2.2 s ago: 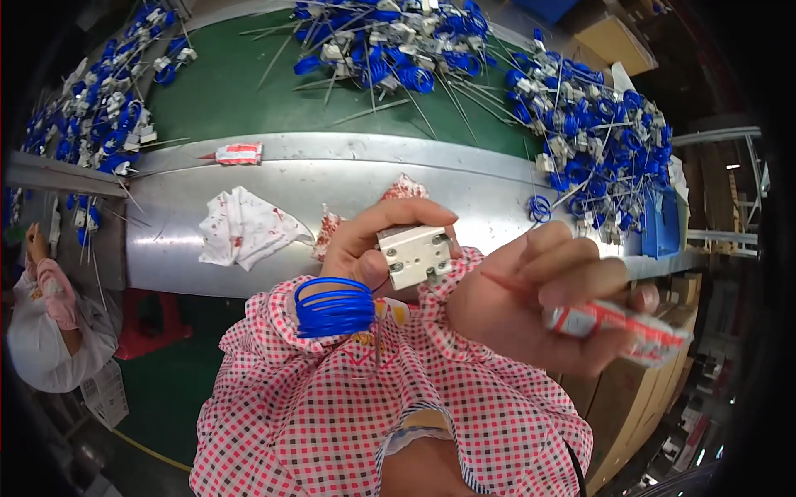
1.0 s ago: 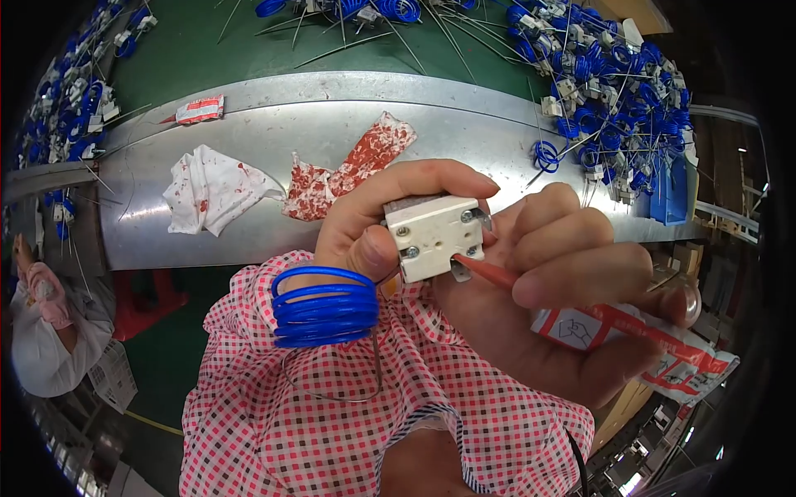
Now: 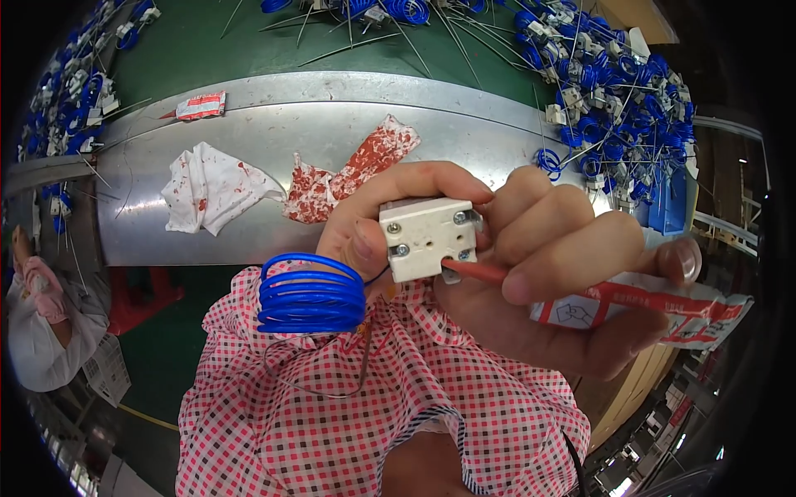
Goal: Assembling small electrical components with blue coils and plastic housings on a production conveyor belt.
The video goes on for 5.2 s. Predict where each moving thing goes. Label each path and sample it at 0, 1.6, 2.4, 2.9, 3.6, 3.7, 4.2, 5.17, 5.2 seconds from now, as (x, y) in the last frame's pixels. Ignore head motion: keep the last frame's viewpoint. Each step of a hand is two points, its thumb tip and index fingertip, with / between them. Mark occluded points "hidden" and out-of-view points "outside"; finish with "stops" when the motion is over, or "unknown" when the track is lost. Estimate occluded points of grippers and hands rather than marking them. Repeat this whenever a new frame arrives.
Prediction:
red and white glue tube: (616, 306) (652, 262) (658, 245) (620, 160) (531, 97) (528, 97) (526, 99) (549, 101) (549, 100)
white thermostat with blue coil: (429, 239) (603, 3) hidden hidden hidden hidden hidden hidden hidden
left hand: (339, 226)/(468, 184) (605, 1)/outside unknown
right hand: (648, 352)/(694, 239) (661, 255)/(660, 240) (666, 231)/(661, 216) (616, 139)/(612, 129) (511, 81)/(520, 78) (506, 78)/(516, 76) (504, 80)/(514, 77) (531, 83)/(533, 79) (532, 83)/(533, 79)

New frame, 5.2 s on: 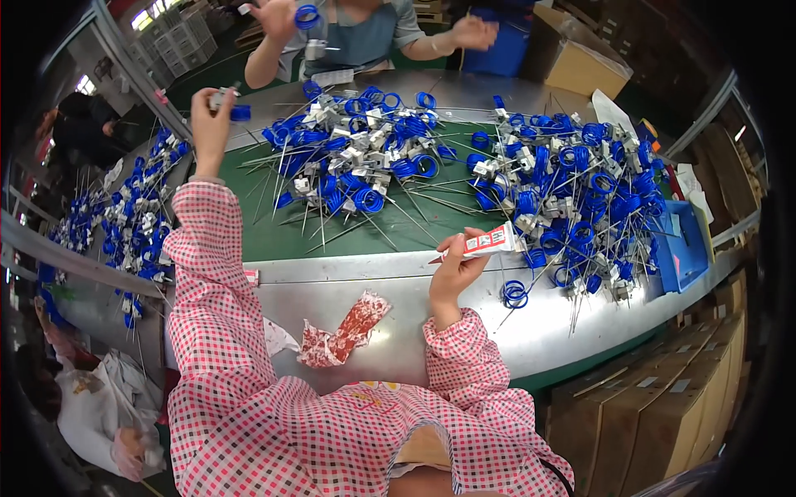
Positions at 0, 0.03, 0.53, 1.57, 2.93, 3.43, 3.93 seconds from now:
red and white glue tube: (483, 244) (483, 243) (496, 248) (415, 420) (594, 367) (591, 356) (588, 350)
white thermostat with blue coil: (223, 99) (212, 100) (207, 194) (321, 371) hidden hidden hidden
left hand: (235, 94)/(221, 93) (219, 92)/(209, 94) (209, 203)/(208, 166) (273, 334)/(361, 354) (555, 116)/(552, 123) (343, 62)/(343, 58) (336, 118)/(319, 104)
right hand: (461, 236)/(467, 230) (462, 235)/(467, 229) (478, 237)/(481, 230) (446, 444)/(428, 388) (606, 364)/(603, 358) (594, 340)/(591, 331) (587, 333)/(586, 324)

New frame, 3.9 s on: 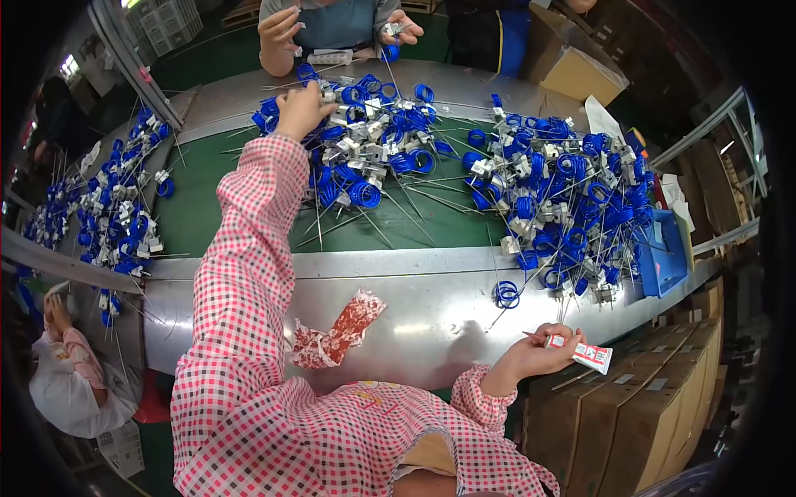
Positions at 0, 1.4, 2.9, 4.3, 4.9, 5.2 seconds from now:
red and white glue tube: (580, 352) (556, 352) (467, 427) (474, 406) (475, 404) (465, 397)
white thermostat with blue coil: (323, 97) (254, 255) (384, 355) (382, 359) (381, 358) (373, 351)
left hand: (330, 105)/(312, 89) (231, 229)/(262, 239) (364, 299)/(410, 347) (364, 304)/(408, 348) (367, 303)/(409, 354) (360, 296)/(399, 345)
right hand: (580, 336)/(578, 327) (563, 337)/(567, 311) (458, 412)/(484, 371) (470, 399)/(485, 343) (480, 403)/(492, 342) (470, 400)/(480, 335)

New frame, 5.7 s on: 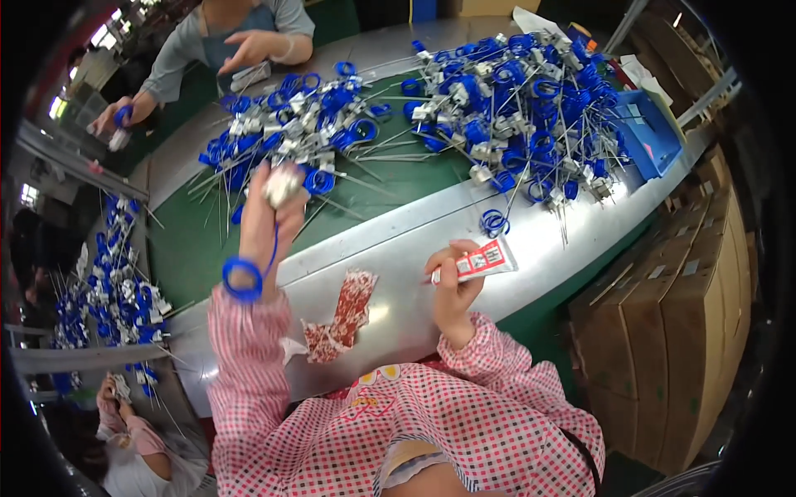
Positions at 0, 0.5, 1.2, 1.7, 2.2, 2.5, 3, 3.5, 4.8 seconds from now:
red and white glue tube: (478, 262) (485, 258) (409, 284) (396, 287) (401, 271) (393, 270) (384, 276) (370, 283) (377, 276)
white thermostat with blue coil: (282, 188) (487, 35) hidden hidden hidden hidden hidden hidden hidden
left hand: (270, 162)/(295, 167) (489, 36)/(483, 38) (336, 286)/(327, 266) (350, 284)/(349, 269) (354, 291)/(346, 276) (349, 289)/(341, 272) (340, 296)/(322, 281) (316, 294)/(296, 287) (330, 294)/(320, 277)
right hand: (447, 266)/(456, 245) (467, 250)/(472, 233) (392, 282)/(390, 267) (382, 286)/(381, 275) (394, 270)/(388, 267) (391, 267)/(382, 264) (380, 276)/(372, 273) (366, 279)/(356, 274) (371, 274)/(363, 272)

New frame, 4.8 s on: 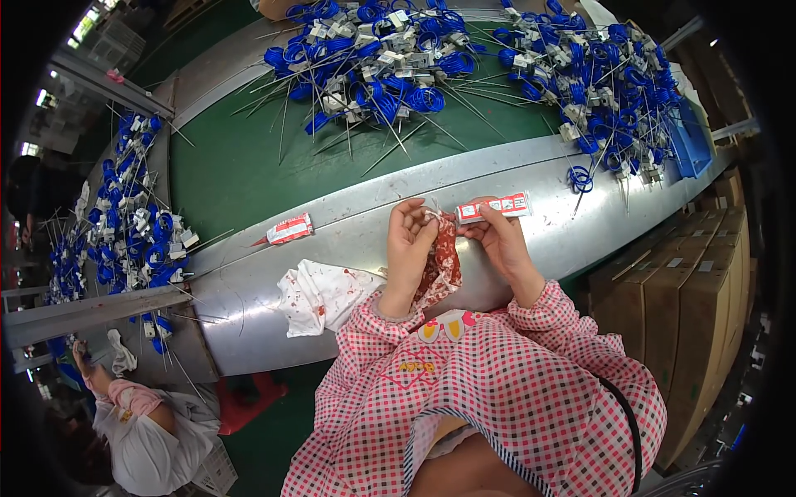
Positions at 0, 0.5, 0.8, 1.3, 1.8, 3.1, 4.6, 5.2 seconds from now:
red and white glue tube: (490, 209) (522, 190) (533, 148) (527, 147) (527, 143) (685, 161) (601, 332) (608, 312)
red-stained rag: (442, 263) (431, 268) (420, 267) stops
white thermostat with blue coil: hidden hidden hidden hidden outside (431, 218) (502, 260) (498, 251)
left hand: (434, 221)/(422, 202) (425, 227)/(418, 215) (351, 112)/(347, 88) (402, 30)/(398, 19) outside (383, 189)/(437, 179) (461, 211)/(502, 221) (459, 208)/(501, 203)
right hand: (485, 205)/(472, 203) (518, 184)/(505, 183) (534, 143)/(521, 142) (531, 144)/(514, 144) (530, 139)/(514, 140) (695, 147)/(667, 119) (634, 341)/(583, 296) (644, 315)/(604, 259)

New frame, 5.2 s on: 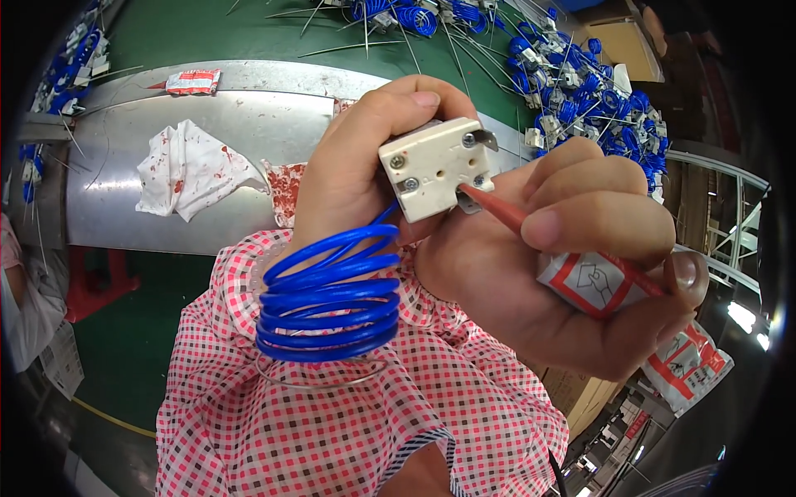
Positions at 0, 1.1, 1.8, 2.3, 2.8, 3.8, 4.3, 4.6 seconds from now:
red and white glue tube: (628, 311) (649, 223) (607, 144) (588, 184) (571, 188) (538, 152) stops
white thermostat with blue coil: (437, 169) (435, 192) (382, 137) (535, 22) hidden hidden hidden hidden
left hand: (415, 83)/(470, 113) (428, 100)/(474, 139) (395, 78)/(424, 113) (542, 2)/(548, 24) (601, 36)/(598, 27) outside unknown
right hand: (667, 336)/(678, 209) (692, 222)/(686, 143) (600, 133)/(578, 94) (591, 180)/(582, 167) (562, 175)/(548, 168) (536, 149)/(523, 143) (541, 145)/(529, 137) (538, 141)/(525, 135)

